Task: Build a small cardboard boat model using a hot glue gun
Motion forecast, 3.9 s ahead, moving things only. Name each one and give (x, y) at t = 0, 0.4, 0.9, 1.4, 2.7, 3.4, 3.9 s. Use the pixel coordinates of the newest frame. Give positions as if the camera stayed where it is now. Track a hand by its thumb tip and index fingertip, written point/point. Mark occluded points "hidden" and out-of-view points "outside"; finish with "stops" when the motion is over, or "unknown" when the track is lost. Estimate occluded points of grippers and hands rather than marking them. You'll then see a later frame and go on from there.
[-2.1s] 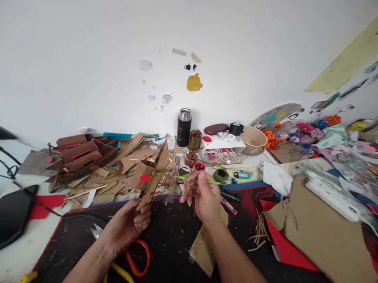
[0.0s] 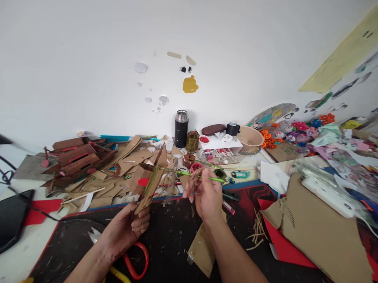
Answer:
thin green paintbrush: (194, 175) (188, 178) (190, 172) (192, 168) (193, 166) (190, 168) (194, 166)
right hand: (205, 167)/(193, 176) (198, 169)/(189, 181) (199, 163)/(189, 174) (201, 159)/(191, 170) (202, 156)/(191, 168) stops

